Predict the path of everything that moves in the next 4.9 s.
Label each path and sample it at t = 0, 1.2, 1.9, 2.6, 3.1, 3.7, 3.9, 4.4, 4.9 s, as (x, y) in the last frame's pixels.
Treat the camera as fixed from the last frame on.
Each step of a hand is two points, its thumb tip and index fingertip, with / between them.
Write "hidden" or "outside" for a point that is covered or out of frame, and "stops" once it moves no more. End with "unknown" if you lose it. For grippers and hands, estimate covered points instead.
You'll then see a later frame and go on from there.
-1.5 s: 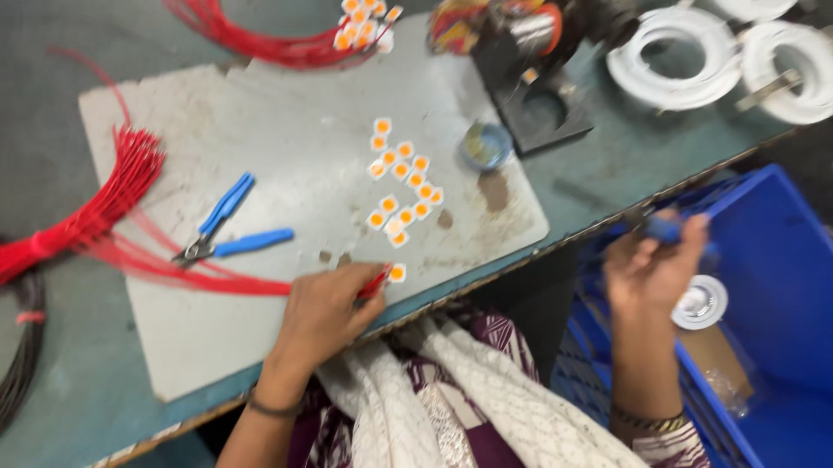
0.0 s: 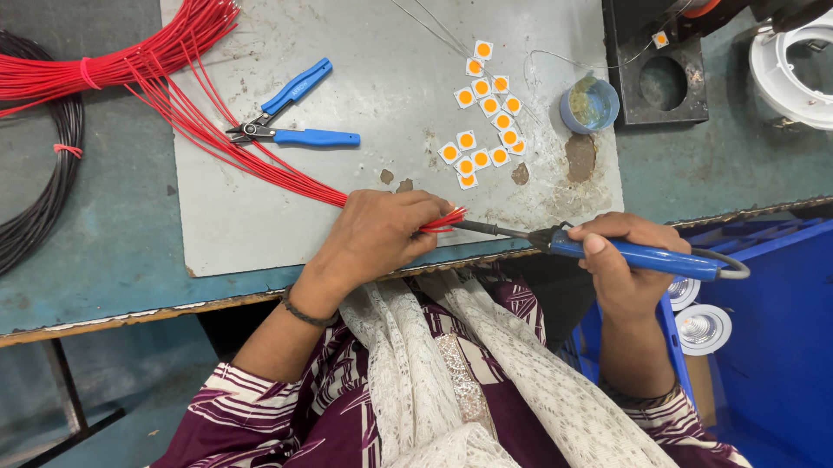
blue soldering iron: (586, 246) (586, 252) (577, 256) (626, 229) (624, 212) (636, 181) (636, 181) (637, 177) (638, 172)
small bunch of red wires: (306, 186) (305, 179) (304, 177) (247, 184) (246, 181) (253, 180) (251, 179) (258, 170) (279, 172)
white and orange LED chip: (453, 208) (453, 208) (453, 208) (400, 133) (401, 137) (415, 146) (392, 112) (380, 95) (380, 95)
blue-handled wire cutters: (286, 117) (286, 117) (286, 117) (286, 117) (286, 117) (286, 117) (286, 117) (291, 95) (291, 101)
left hand: (434, 236)/(442, 213) (434, 226)/(443, 206) (435, 228)/(439, 208) (384, 165)/(377, 155) (384, 167)/(375, 153) (391, 171)/(382, 155) (384, 152)/(376, 145) (409, 169)/(403, 156) (419, 187)/(413, 166)
right hand: (591, 232)/(580, 230) (574, 240)/(574, 234) (573, 249)/(575, 238) (652, 226)/(635, 225) (644, 200)/(632, 201) (650, 164)/(641, 163) stops

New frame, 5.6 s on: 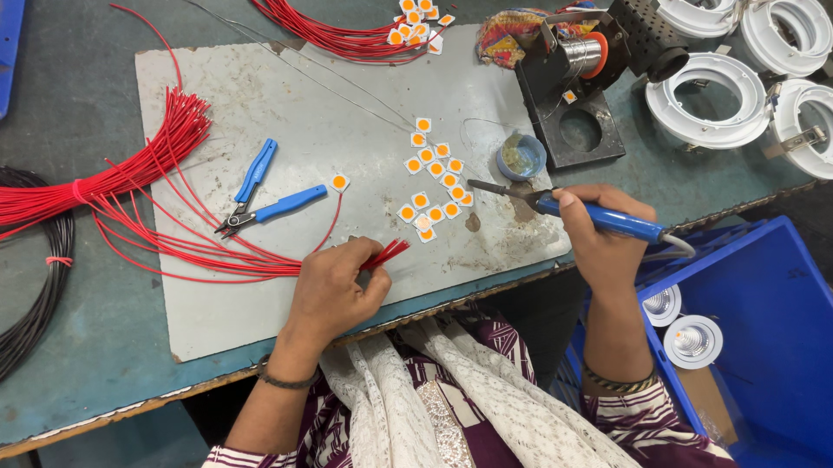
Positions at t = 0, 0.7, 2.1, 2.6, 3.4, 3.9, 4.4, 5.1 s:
blue soldering iron: (566, 208) (596, 221) (447, 223) (439, 220) (441, 220) (544, 244) (539, 268) (548, 277)
small bunch of red wires: (254, 263) (256, 262) (251, 259) (253, 259) (261, 252) stops
white and orange LED chip: (423, 222) (423, 222) (423, 222) (421, 260) stops
left hand: (379, 266)/(378, 255) (388, 266)/(382, 259) (389, 271)/(380, 270) (391, 276)/(383, 269) (404, 284)/(401, 261) stops
right hand: (567, 195)/(564, 192) (641, 216)/(607, 204) (443, 269)/(439, 248) (430, 265)/(431, 243) (431, 266)/(433, 240) (559, 267)/(560, 234) (536, 256)/(532, 249) (535, 273)/(531, 265)

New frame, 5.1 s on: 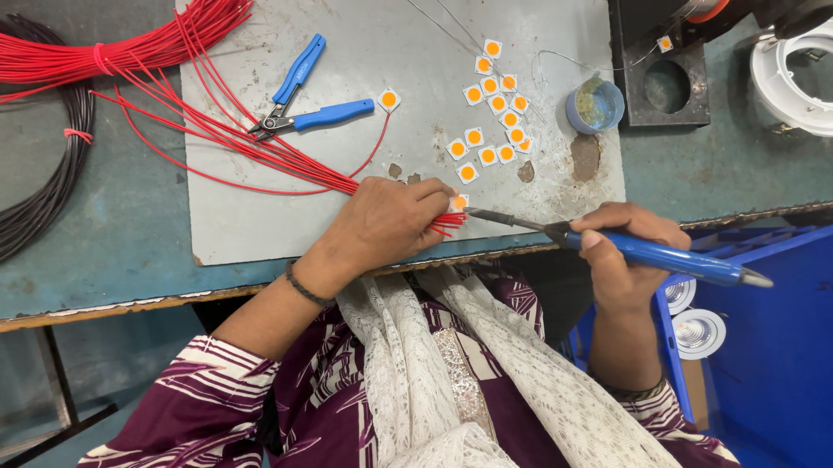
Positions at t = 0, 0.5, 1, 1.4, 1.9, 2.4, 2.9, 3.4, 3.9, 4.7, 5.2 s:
blue soldering iron: (599, 242) (591, 237) (594, 220) (593, 221) (595, 221) (613, 208) (533, 152) (504, 150) stops
small bunch of red wires: (293, 161) (294, 162) (293, 161) (294, 162) (293, 161) (296, 161) (244, 180) (259, 180) (226, 178) (264, 170) (272, 164)
white and orange LED chip: (459, 203) (459, 203) (459, 203) (459, 203) (459, 203) (459, 203) (390, 107) (406, 102) stops
white and orange LED chip: (467, 172) (467, 172) (467, 172) (467, 172) (467, 172) (467, 172) (467, 172) (460, 194) stops
left hand: (440, 229)/(442, 203) (441, 228)/(447, 200) (442, 228)/(442, 204) (441, 227)/(440, 202) (445, 227)/(441, 201) (445, 228)/(443, 203) (399, 160)/(385, 144) (417, 174)/(412, 164) (374, 147)/(370, 131) (424, 188)/(417, 182) (431, 205)/(420, 195)
right hand: (586, 235)/(581, 226) (565, 225)/(566, 216) (560, 212)/(554, 201) (568, 213)/(564, 200) (568, 212)/(561, 200) (596, 198)/(589, 192) (520, 189)/(523, 157) (473, 204)/(496, 168) (464, 204)/(488, 168) (464, 197)/(492, 157) (463, 202)/(491, 166)

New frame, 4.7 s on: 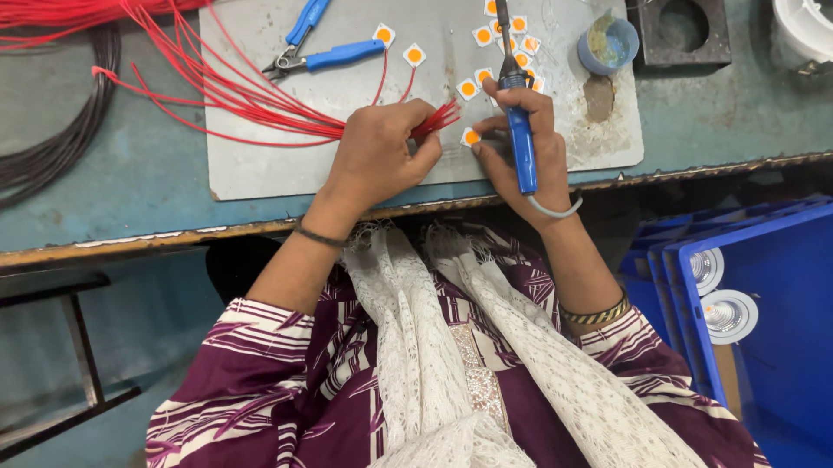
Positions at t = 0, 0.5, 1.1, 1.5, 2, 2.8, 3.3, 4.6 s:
blue soldering iron: (514, 88) (513, 95) (532, 115) (621, 181) (623, 174) (602, 163) (594, 164) (607, 163)
small bunch of red wires: (280, 113) (287, 109) (305, 110) (308, 114) (312, 116) stops
left hand: (436, 135)/(429, 129) (444, 154)/(433, 144) (445, 167)/(454, 144) (447, 169)/(455, 146) stops
right hand: (476, 147)/(504, 98) (475, 152)/(504, 107) (511, 148)/(533, 106) (627, 173)/(639, 160) (608, 161)/(603, 162) (564, 157)/(565, 146) (553, 158)/(553, 146) (573, 153)/(570, 145)

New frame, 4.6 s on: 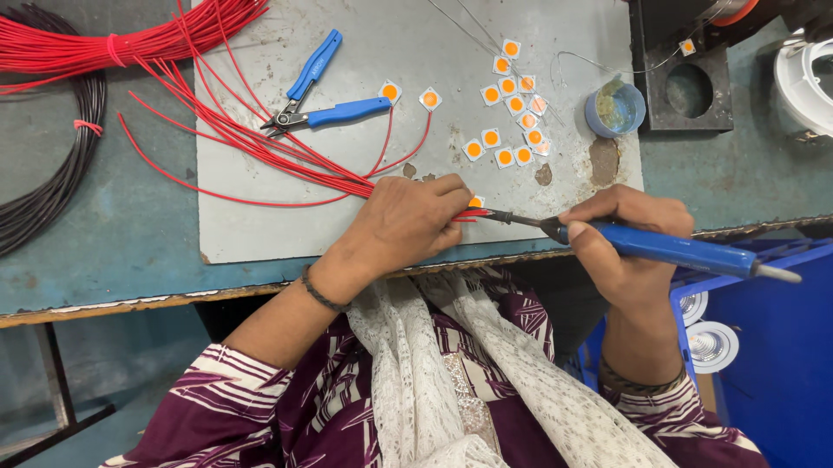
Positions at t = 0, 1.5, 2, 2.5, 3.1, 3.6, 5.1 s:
blue soldering iron: (612, 239) (633, 239) (654, 228) (660, 220) (668, 222) (566, 114) (650, 206)
small bunch of red wires: (312, 170) (309, 169) (307, 165) (309, 161) (258, 161) (285, 161) (297, 166)
white and orange LED chip: (475, 203) (475, 203) (475, 203) (475, 203) (432, 140) (462, 191) (467, 201)
left hand: (455, 223)/(456, 204) (454, 220)/(453, 208) (453, 229)/(456, 205) (457, 222)/(450, 208) (417, 172)/(407, 171) (444, 206)/(437, 198) (449, 228)/(451, 206)
right hand: (578, 226)/(575, 216) (622, 227)/(614, 223) (691, 216)/(666, 220) (695, 210)/(673, 213) (690, 216)/(682, 210) (558, 97)/(559, 95) (661, 189)/(653, 189)

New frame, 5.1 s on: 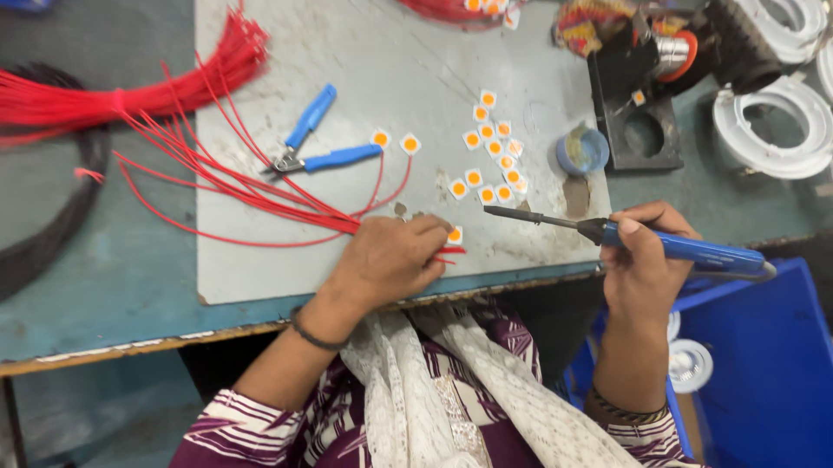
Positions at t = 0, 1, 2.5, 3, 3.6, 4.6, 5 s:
blue soldering iron: (622, 237) (626, 264) (634, 206) (626, 205) (612, 247) (619, 254) (595, 281)
right hand: (630, 222)/(623, 221) (602, 245)/(607, 244) (618, 196)/(614, 194) (617, 193)/(612, 195) (621, 237)/(610, 235) (639, 242)/(623, 241) (570, 271)/(577, 261)

